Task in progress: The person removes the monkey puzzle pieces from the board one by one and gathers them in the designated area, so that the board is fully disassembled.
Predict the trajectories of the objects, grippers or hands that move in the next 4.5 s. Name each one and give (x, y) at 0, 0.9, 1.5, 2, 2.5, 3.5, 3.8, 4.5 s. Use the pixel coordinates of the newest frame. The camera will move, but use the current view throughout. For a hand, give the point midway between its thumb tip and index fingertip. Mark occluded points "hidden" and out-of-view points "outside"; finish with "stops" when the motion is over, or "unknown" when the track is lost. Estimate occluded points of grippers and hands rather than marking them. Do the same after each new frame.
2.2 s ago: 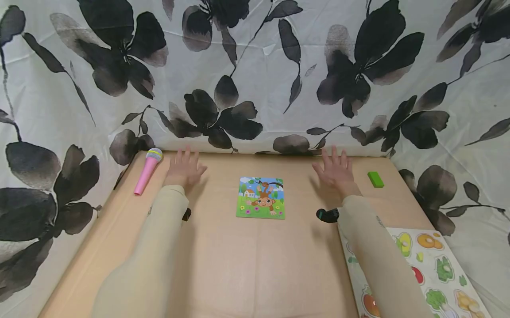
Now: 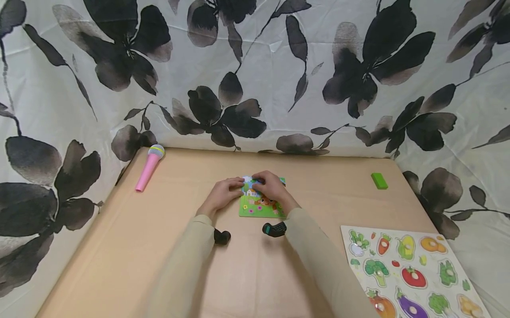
sky and tree corner puzzle piece: (249, 183) (250, 184) (251, 184) (250, 183) (250, 183) (250, 182) (259, 177) (297, 171)
right hand: (250, 181) (249, 182) (249, 183) (248, 181) (248, 183) (247, 183) (255, 176) (296, 171)

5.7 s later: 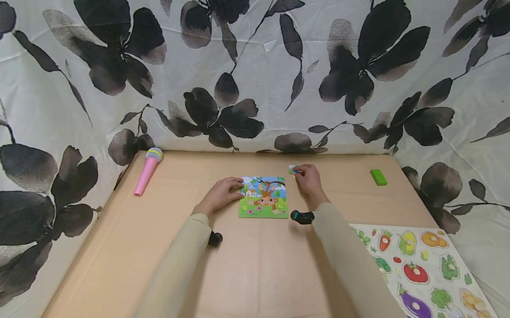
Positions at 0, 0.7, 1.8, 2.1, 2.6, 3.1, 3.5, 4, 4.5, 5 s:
sky and monkey tail puzzle piece: (263, 184) (263, 184) (263, 184) (263, 184) (258, 183) (259, 184) (261, 183) (263, 182) (284, 177) (308, 172)
right hand: (294, 172) (289, 169) (256, 185) (255, 185) (255, 185) (255, 184) (256, 185) (263, 180) (284, 175) (310, 170)

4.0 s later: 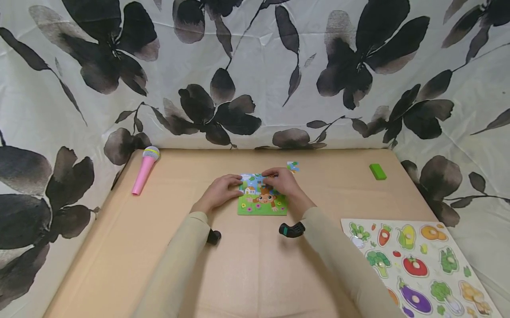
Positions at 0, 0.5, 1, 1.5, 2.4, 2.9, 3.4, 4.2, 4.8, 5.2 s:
sky and monkey tail puzzle piece: (261, 179) (282, 174) (306, 168) stops
right hand: (261, 177) (282, 172) (308, 166) (312, 166) (311, 166) (309, 165) (280, 172) (271, 183) stops

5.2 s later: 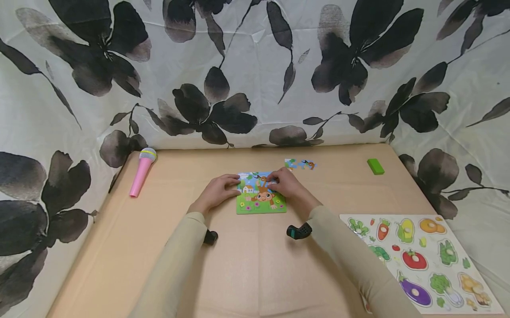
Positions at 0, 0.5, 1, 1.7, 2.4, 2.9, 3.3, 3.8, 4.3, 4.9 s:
tree branch corner puzzle piece: (272, 180) (272, 180) (272, 179) (272, 179) (272, 179) (273, 178) (281, 172) (303, 162) (326, 162) (328, 165)
right hand: (266, 185) (266, 184) (266, 184) (266, 184) (266, 183) (266, 179) (275, 170) (300, 160) (325, 160) (329, 164)

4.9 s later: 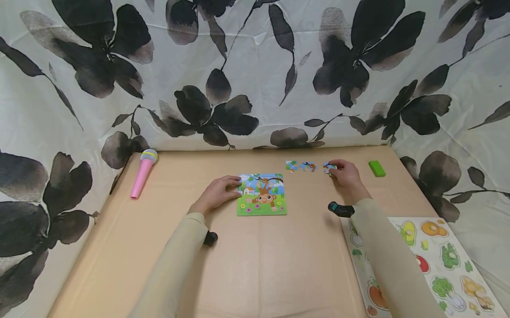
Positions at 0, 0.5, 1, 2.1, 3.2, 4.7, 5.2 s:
right hand: (330, 166) (331, 166) (329, 166) (330, 165) (257, 184) (249, 193) (248, 195)

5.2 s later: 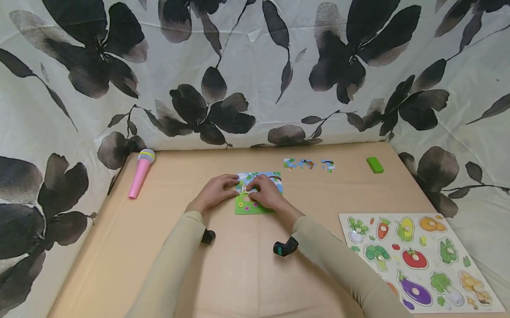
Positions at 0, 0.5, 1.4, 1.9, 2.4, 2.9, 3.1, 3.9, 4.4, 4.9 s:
little house puzzle piece: (248, 190) (248, 190) (254, 185) (286, 174) (293, 176) stops
right hand: (245, 194) (246, 194) (250, 186) (283, 173) (293, 175) (291, 175) (291, 175) (267, 180) (257, 188) (254, 190)

